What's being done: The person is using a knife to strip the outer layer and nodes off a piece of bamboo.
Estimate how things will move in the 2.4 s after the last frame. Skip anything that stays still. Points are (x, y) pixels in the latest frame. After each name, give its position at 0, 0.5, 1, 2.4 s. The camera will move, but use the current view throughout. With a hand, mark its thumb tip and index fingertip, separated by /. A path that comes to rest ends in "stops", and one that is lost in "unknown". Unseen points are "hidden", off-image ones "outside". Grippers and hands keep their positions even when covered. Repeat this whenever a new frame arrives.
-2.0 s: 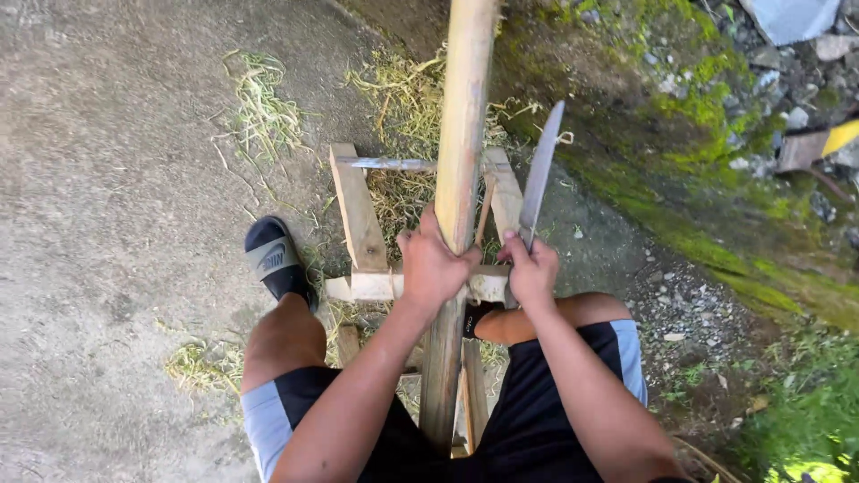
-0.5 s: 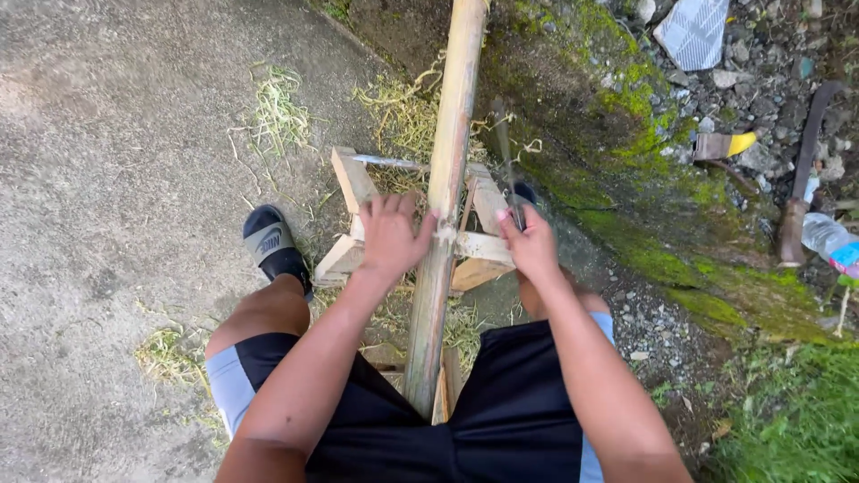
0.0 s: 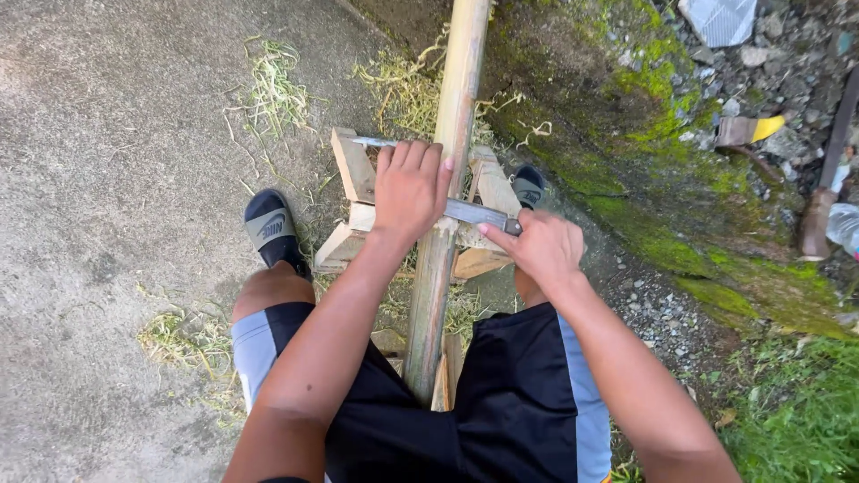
steel knife with dark handle: (454, 209) (456, 199) (456, 213) (461, 141)
left hand: (446, 160)/(438, 145) (449, 136)/(447, 133) (451, 158)/(447, 151) (445, 80)/(443, 75)
right hand: (480, 231)/(524, 233) (478, 220)/(524, 220) (475, 236)/(518, 237) (482, 165)/(528, 169)

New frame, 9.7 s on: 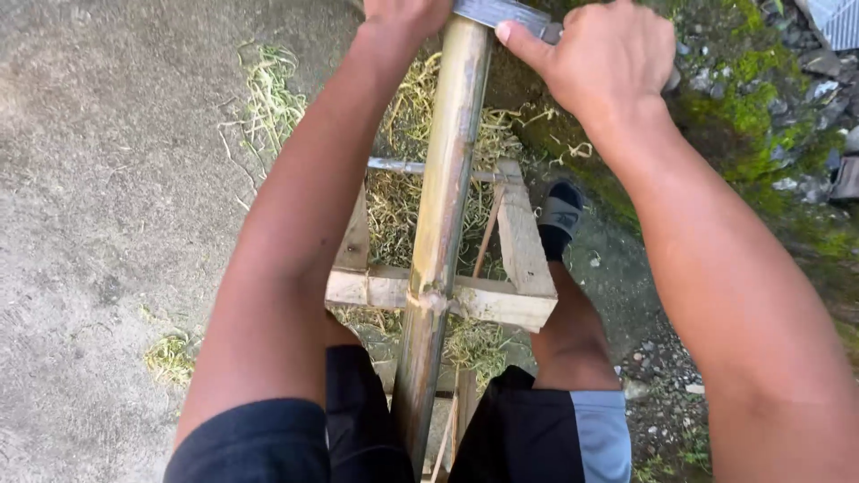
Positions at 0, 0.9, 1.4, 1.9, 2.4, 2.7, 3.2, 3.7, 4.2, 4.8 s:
steel knife with dark handle: (472, 5) (476, 48) (479, 73) (439, 289) (449, 279) (452, 270) (456, 269) (455, 275) (458, 249) (465, 204)

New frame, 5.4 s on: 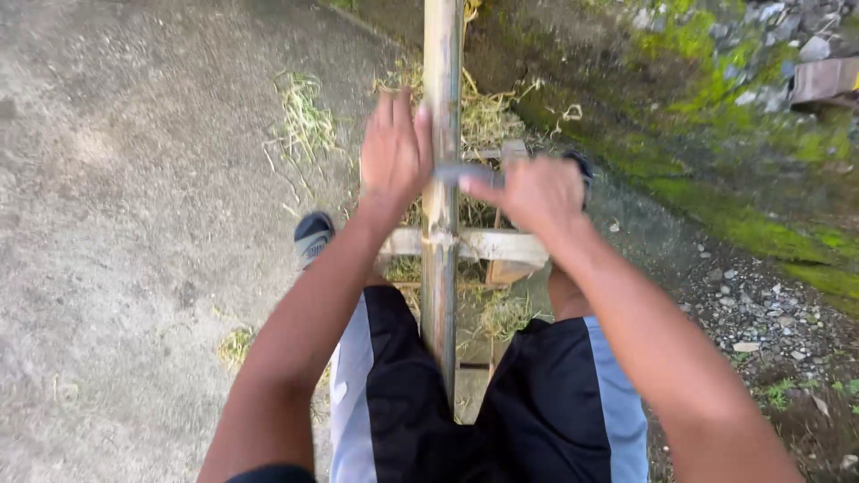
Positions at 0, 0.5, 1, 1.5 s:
steel knife with dark handle: (447, 173) (445, 193) (446, 192) (448, 169)
left hand: (422, 101)/(406, 79) (422, 125)/(405, 100) (422, 129)/(406, 105) (425, 105)/(405, 74)
right hand: (463, 185)/(522, 191) (464, 204)/(520, 206) (465, 205)/(523, 209) (469, 181)/(525, 187)

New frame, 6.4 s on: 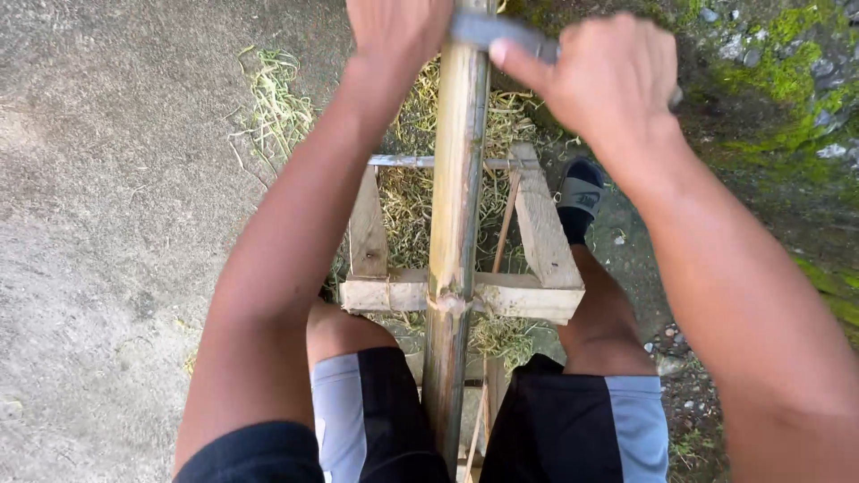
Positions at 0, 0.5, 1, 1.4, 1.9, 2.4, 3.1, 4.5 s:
steel knife with dark handle: (472, 28) (471, 9) (498, 24) (520, 270) (494, 300) (509, 289) (474, 306) (508, 444)
bamboo pole: (450, 299) (450, 299) (450, 299) (450, 299) (456, 299) (462, 310) (463, 330) (438, 359)
right hand: (508, 45)/(555, 29) (501, 24)/(565, 10) (536, 67)/(579, 104) (542, 315)/(573, 322) (514, 347)/(532, 337) (515, 330)/(537, 329) (473, 331)/(528, 323) outside/(504, 467)

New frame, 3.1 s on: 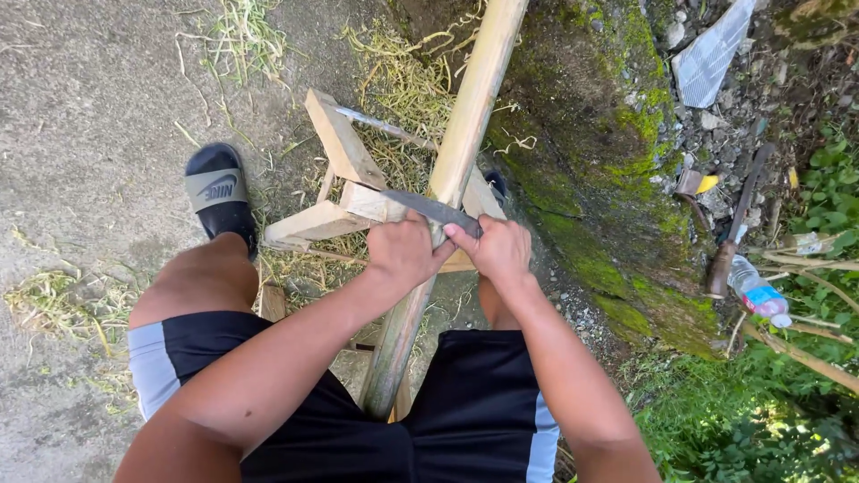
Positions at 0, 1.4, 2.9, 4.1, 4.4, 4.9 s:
steel knife with dark handle: (446, 215) (465, 318) (484, 312) (477, 306) (481, 305) (480, 314)
left hand: (454, 244)/(410, 232) (457, 249)/(430, 268) (474, 255)/(471, 270) (468, 250)/(465, 266) (475, 250)/(471, 265) (471, 268)/(468, 287)
right hand: (445, 230)/(481, 238) (467, 351)/(456, 342) (493, 361)/(486, 338) (484, 355)/(481, 331) (482, 352)/(483, 328) (487, 365)/(484, 340)

